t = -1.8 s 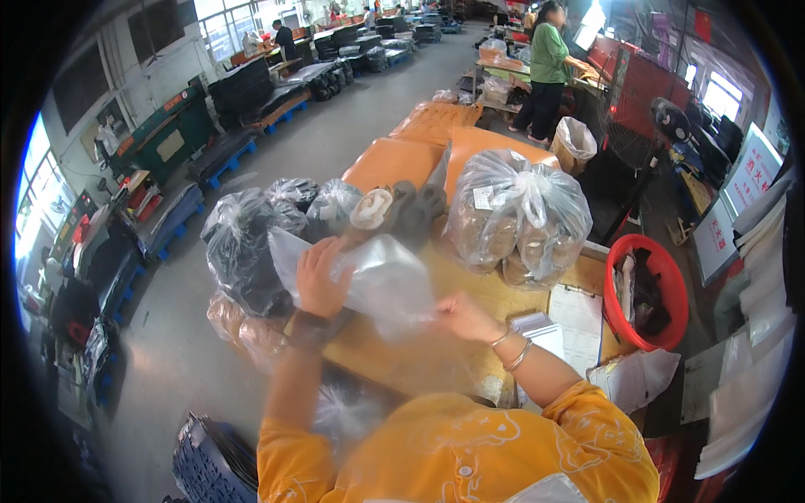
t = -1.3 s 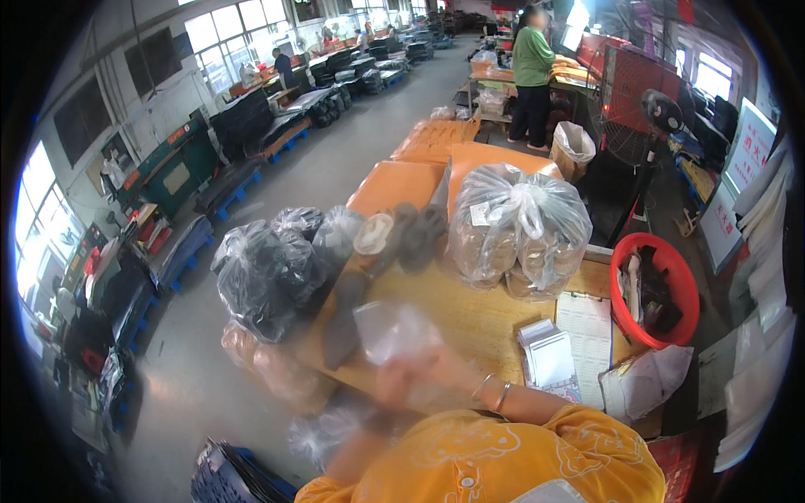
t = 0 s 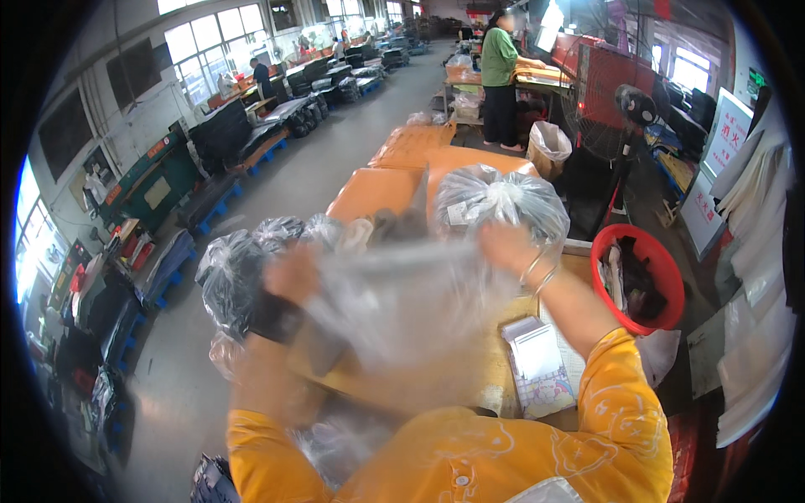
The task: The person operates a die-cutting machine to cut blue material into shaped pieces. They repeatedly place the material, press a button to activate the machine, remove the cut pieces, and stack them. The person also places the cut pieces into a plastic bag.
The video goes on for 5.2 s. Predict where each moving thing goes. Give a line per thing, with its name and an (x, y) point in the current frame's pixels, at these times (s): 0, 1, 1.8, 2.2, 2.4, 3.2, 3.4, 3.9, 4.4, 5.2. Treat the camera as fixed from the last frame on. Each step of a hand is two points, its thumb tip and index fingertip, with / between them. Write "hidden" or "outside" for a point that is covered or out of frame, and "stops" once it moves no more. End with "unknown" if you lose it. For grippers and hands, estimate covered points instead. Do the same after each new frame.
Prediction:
clear plastic bag: (400, 302) (413, 304) (463, 366) (455, 347) (448, 343) (443, 377) (445, 375) (442, 357) (439, 366) (458, 334)
left hand: (305, 272)/(313, 258) (319, 296)/(303, 276) (401, 351)/(400, 364) (401, 328)/(399, 352) (382, 311)/(389, 329) (406, 411)/(404, 404) (425, 384)/(422, 379) (423, 384)/(425, 375) (395, 341)/(391, 347) (559, 362)/(567, 356)
right hand: (494, 244)/(492, 239) (506, 249)/(499, 238) (501, 322)/(499, 309) (440, 340)/(434, 329) (415, 359)/(406, 355) (462, 352)/(459, 351) (461, 372)/(455, 367) (432, 335)/(435, 305) (451, 354)/(440, 336) (637, 474)/(657, 461)

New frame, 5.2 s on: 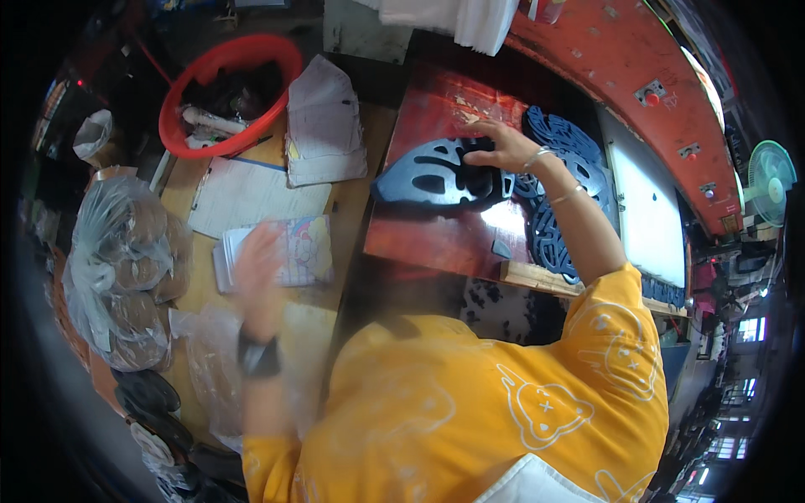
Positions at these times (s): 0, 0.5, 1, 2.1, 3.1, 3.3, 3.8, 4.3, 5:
clear plastic bag: (226, 371) (226, 371) (226, 371) (258, 393) (257, 379) (259, 391) (259, 406) (259, 411) (260, 431)
stack of blue cut pieces: (443, 174) (453, 188) (452, 183) (245, 418) (254, 425) (262, 417) (266, 420) (268, 421) (251, 441)
left hand: (265, 251)/(265, 230) (418, 231)/(403, 174) (429, 214)/(422, 176) (310, 393)/(278, 397) (331, 412)/(325, 403) (330, 429)/(327, 425) (321, 440)/(326, 440) (317, 461)/(318, 459) (283, 457)/(279, 455)
right hand: (467, 162)/(463, 131) (478, 206)/(472, 162) (470, 215)/(453, 142) (227, 402)/(233, 392) (228, 406)/(241, 423) (246, 402)/(257, 412) (256, 409)/(268, 420) (262, 409)/(271, 418) (277, 437)/(265, 432)

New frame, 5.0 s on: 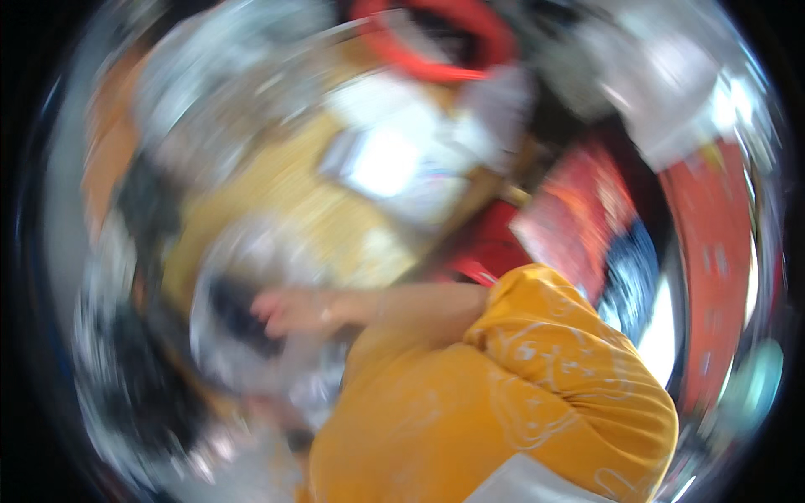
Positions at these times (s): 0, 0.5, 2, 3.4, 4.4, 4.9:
stack of blue cut pieces: (603, 318) (603, 318) (654, 249) hidden hidden (598, 271)
left hand: (240, 353)/(233, 349) (564, 230)/(569, 206) (675, 266)/(671, 261) (614, 279)/(642, 284) (583, 250)/(616, 228) (582, 262)/(604, 235)
right hand: (279, 329)/(266, 317) (636, 322)/(650, 316) (626, 364)/(628, 362) (641, 295)/(666, 305) (611, 280)/(641, 261) (614, 304)/(649, 280)

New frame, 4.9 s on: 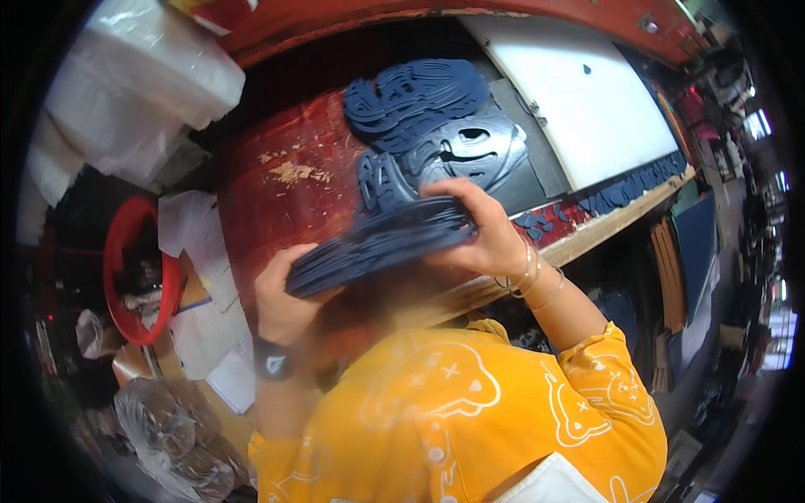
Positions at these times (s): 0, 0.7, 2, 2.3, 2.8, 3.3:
clear plastic bag: (306, 495) (306, 495) (306, 495) (306, 495) (306, 495) (332, 496)
stack of blue cut pieces: (380, 245) (356, 280) (329, 301) (319, 309) (301, 349) outside
left hand: (344, 289)/(316, 242) (331, 320)/(304, 276) (316, 338)/(278, 308) (316, 328)/(287, 312) (315, 367)/(263, 355) (333, 480)/(329, 478)
right hand: (425, 266)/(421, 174) (399, 293)/(378, 219) (374, 295)/(341, 250) (362, 300)/(296, 247) (331, 344)/(276, 331) outside

